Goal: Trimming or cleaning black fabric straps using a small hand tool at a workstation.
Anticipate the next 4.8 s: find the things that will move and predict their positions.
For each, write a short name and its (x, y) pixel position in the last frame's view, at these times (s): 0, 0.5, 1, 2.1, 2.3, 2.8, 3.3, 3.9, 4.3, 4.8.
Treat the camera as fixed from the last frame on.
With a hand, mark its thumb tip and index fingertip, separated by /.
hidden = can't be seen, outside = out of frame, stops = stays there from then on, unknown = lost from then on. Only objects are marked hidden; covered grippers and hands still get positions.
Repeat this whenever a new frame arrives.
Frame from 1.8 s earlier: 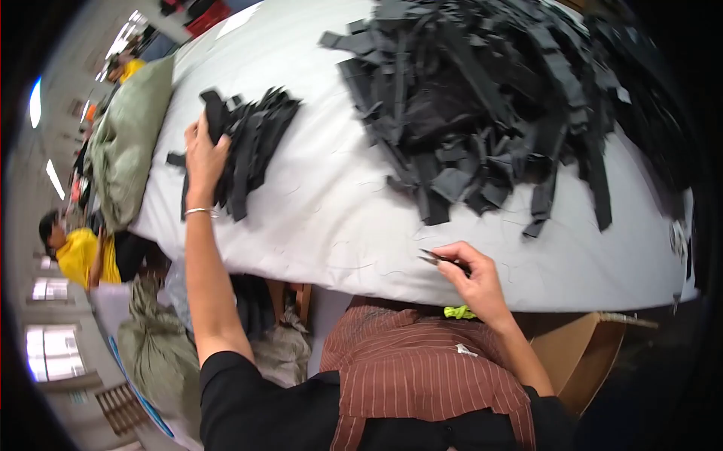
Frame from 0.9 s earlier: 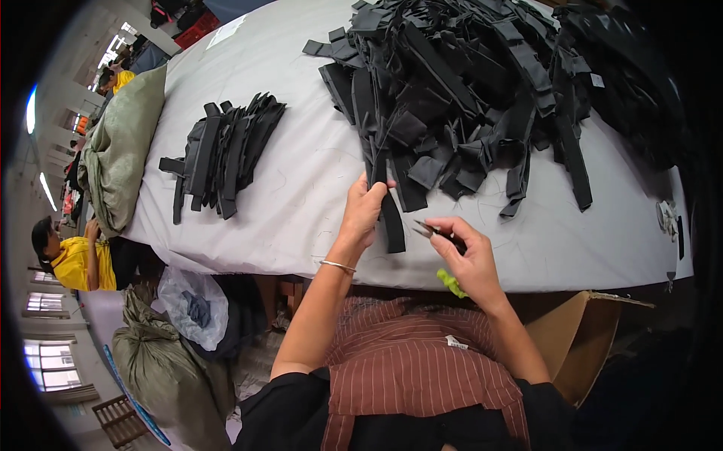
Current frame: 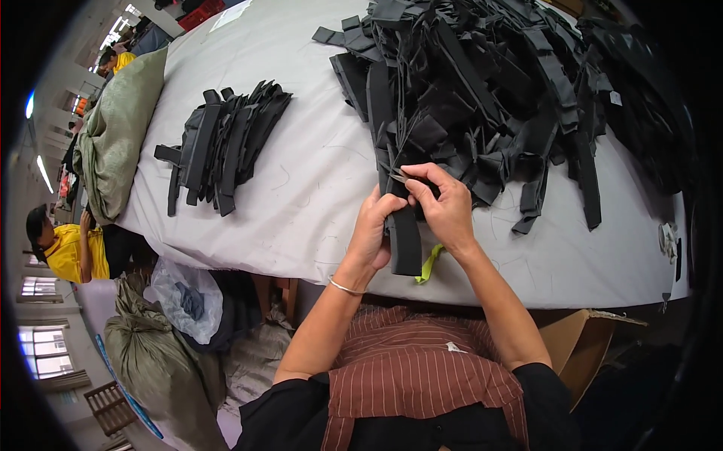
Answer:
small thread snips with neon yellow ribbon: (411, 182) (403, 212) (404, 242) (461, 246) (438, 261) (405, 270) (426, 258) (447, 251) (468, 229) (462, 238)
black fabric strap with stitched loops: (401, 225) (391, 232) (373, 259) (377, 233) (356, 223) (363, 214) (371, 218) (395, 263) (405, 252) (399, 248)
left hand: (398, 196)/(407, 195) (384, 212)/(392, 213) (342, 223)/(385, 211) (414, 273)/(405, 215) (392, 253)/(384, 209) (394, 254)/(394, 221) (395, 252)/(401, 229) (412, 283)/(411, 277) (390, 280)/(379, 260) (385, 264)/(387, 255)
right hand: (410, 181)/(404, 171) (400, 211)/(396, 204) (406, 245)/(404, 237) (432, 240)/(430, 230) (413, 257)/(413, 244) (398, 278)/(400, 260) (414, 270)/(416, 250) (420, 251)/(412, 243) (434, 229)/(458, 248) (434, 242)/(438, 227)

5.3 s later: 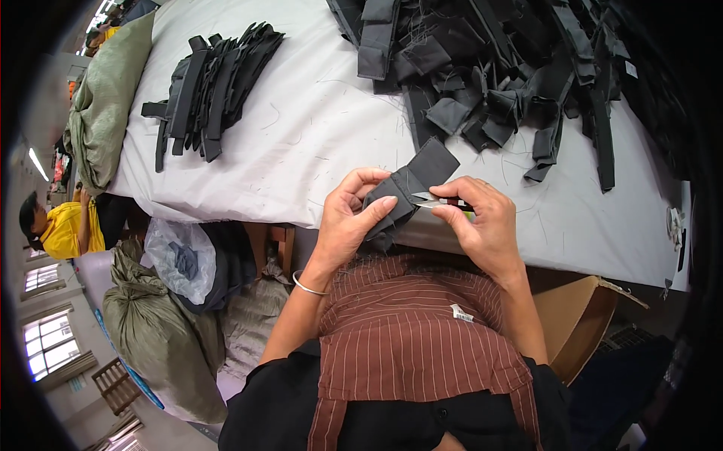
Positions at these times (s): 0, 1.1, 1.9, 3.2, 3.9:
small thread snips with neon yellow ribbon: (443, 202) (439, 205) (442, 213) (472, 202) (434, 220)
black fabric strap with stitched loops: (407, 189) (405, 194) (407, 200) (388, 178) (384, 175)
left hand: (390, 199)/(386, 177) (391, 201)/(392, 188) (392, 208)/(393, 193) (381, 212)/(370, 211) (386, 209)/(368, 163)
right hand: (434, 208)/(440, 193) (432, 210)/(438, 198) (432, 223)/(441, 212) (437, 204)/(443, 189) (413, 229)/(413, 207)

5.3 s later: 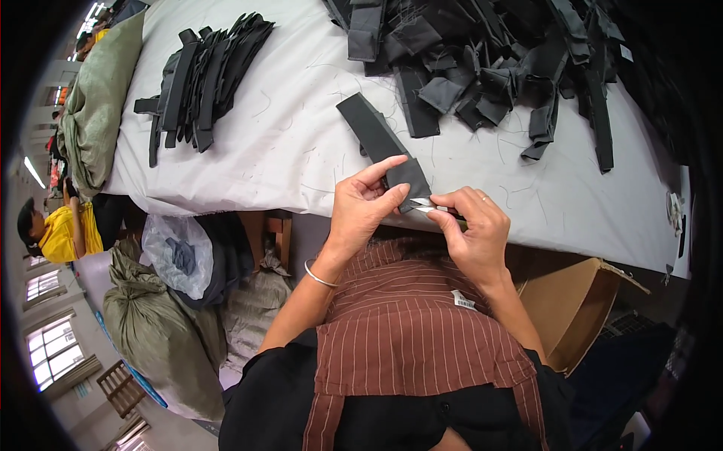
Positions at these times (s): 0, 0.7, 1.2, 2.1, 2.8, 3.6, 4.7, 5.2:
small thread snips with neon yellow ribbon: (438, 207) (435, 208) (438, 197) (451, 205) (457, 163) (453, 159) (431, 155) (447, 154)
black fabric strap with stitched loops: (384, 151) (383, 151) (379, 152) (375, 159) (392, 225) stops
left hand: (405, 191)/(402, 160) (404, 190)/(400, 160) (392, 191)/(390, 159) (392, 190)/(391, 159) (388, 169)/(410, 160) (398, 172)/(414, 152) (414, 171)/(413, 153) (398, 161)/(400, 161)
right hand: (432, 212)/(439, 204) (429, 212)/(436, 206) (440, 200)/(440, 205) (434, 213)/(443, 199) (448, 174)/(449, 155) (440, 166)/(440, 152) (431, 156)/(432, 152) (430, 162)/(436, 144)

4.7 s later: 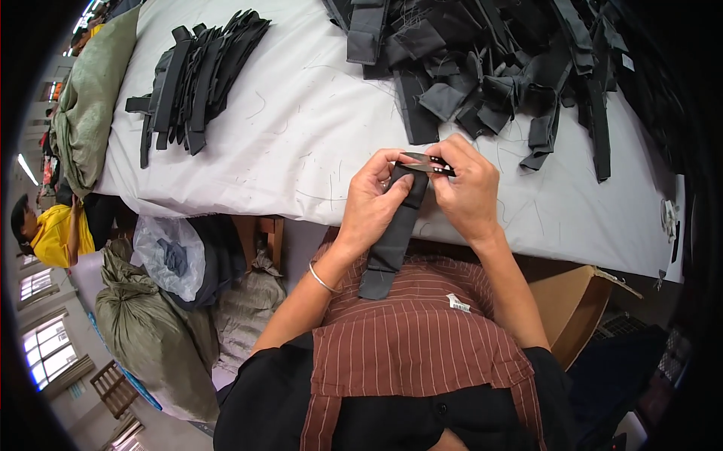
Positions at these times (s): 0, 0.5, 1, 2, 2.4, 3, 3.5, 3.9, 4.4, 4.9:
small thread snips with neon yellow ribbon: (430, 163) (447, 163) (420, 171) (443, 180) (439, 179) (436, 180) (435, 180) (437, 177) (439, 187) (431, 211)
black fabric strap with stitched loops: (394, 229) (394, 232) (395, 233) (390, 232) (390, 232) (389, 233) (389, 234) (389, 234) (389, 243) (379, 234)
left hand: (412, 179)/(412, 160) (397, 169)/(398, 168) (391, 166)/(393, 165) (393, 174)/(393, 154) (392, 177)/(395, 157) (391, 177)/(394, 159) (392, 179)/(395, 159) (391, 179)/(394, 160) (389, 233)/(397, 180) (371, 162)/(379, 168)
right hand: (430, 165)/(431, 160) (429, 170)/(436, 153) (429, 176)/(430, 167) (441, 186)/(446, 175) (439, 186)/(442, 174) (439, 186)/(441, 175) (435, 187)/(438, 175) (434, 184)/(439, 174) (422, 187)/(436, 196) (419, 219)/(425, 203)

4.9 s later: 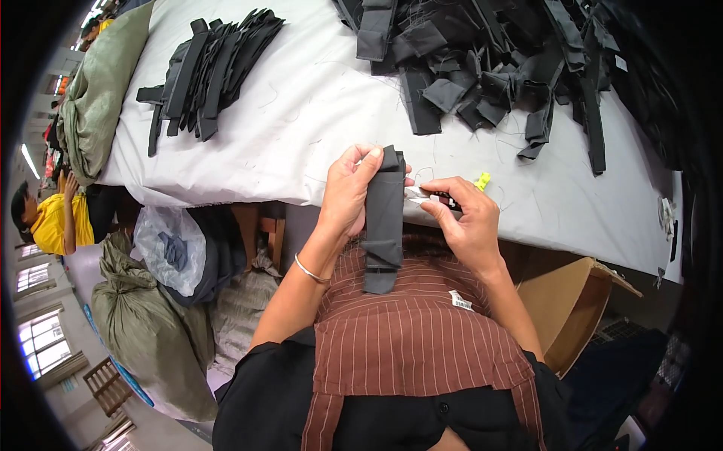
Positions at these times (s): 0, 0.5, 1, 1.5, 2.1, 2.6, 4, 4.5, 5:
small thread snips with neon yellow ribbon: (435, 196) (440, 194) (436, 189) (430, 192) (420, 194) (414, 195) (407, 203) (398, 200) (445, 184)
black fabric strap with stitched loops: (384, 220) (390, 224) (390, 224) (396, 222) (397, 222) (395, 221) (397, 222) (396, 222) (406, 226)
left hand: (378, 149)/(385, 156) (383, 154)/(387, 166) (383, 158)/(390, 167) (379, 154)/(394, 157) (375, 156)/(396, 153) (371, 157)/(387, 155) (373, 160)/(392, 161) (372, 158)/(391, 161) (385, 204)/(425, 208)
right hand: (423, 204)/(429, 189) (427, 194)/(432, 185) (426, 195)/(434, 187) (420, 196)/(428, 187) (418, 199)/(416, 183) (419, 203)/(411, 182) (410, 208)/(409, 195) (398, 205)/(404, 196) (424, 189)/(419, 175)

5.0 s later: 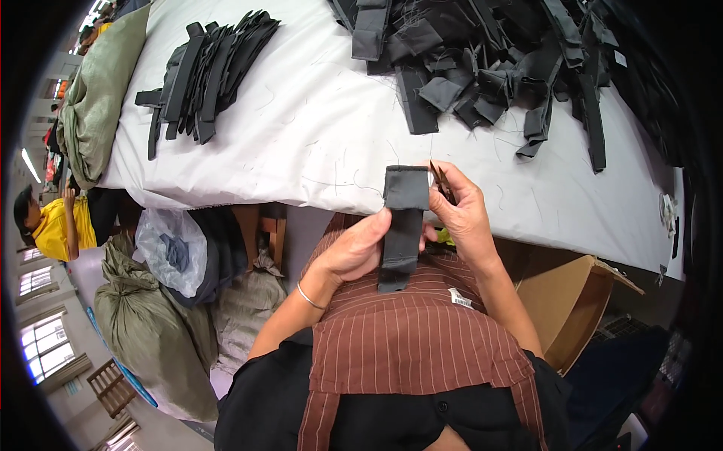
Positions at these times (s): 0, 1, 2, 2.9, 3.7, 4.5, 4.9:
small thread snips with neon yellow ribbon: (442, 184) (445, 186) (433, 163) (435, 165) (470, 175) (401, 262) (417, 241)
black fabric strap with stitched loops: (403, 225) (393, 210) (397, 212) (403, 216) (400, 186) (392, 159) (378, 169)
left hand: (382, 204)/(422, 208) (415, 222)/(405, 219) (425, 214)/(415, 227) (431, 219)/(420, 232) (405, 211)/(411, 167) (377, 158)/(383, 146) (373, 149)/(371, 148)
right hand: (421, 189)/(416, 175) (412, 195)/(418, 157) (440, 171)/(443, 159) (443, 171)/(444, 159) (438, 204)/(428, 163) (418, 258)/(395, 248) (438, 240)/(418, 230)

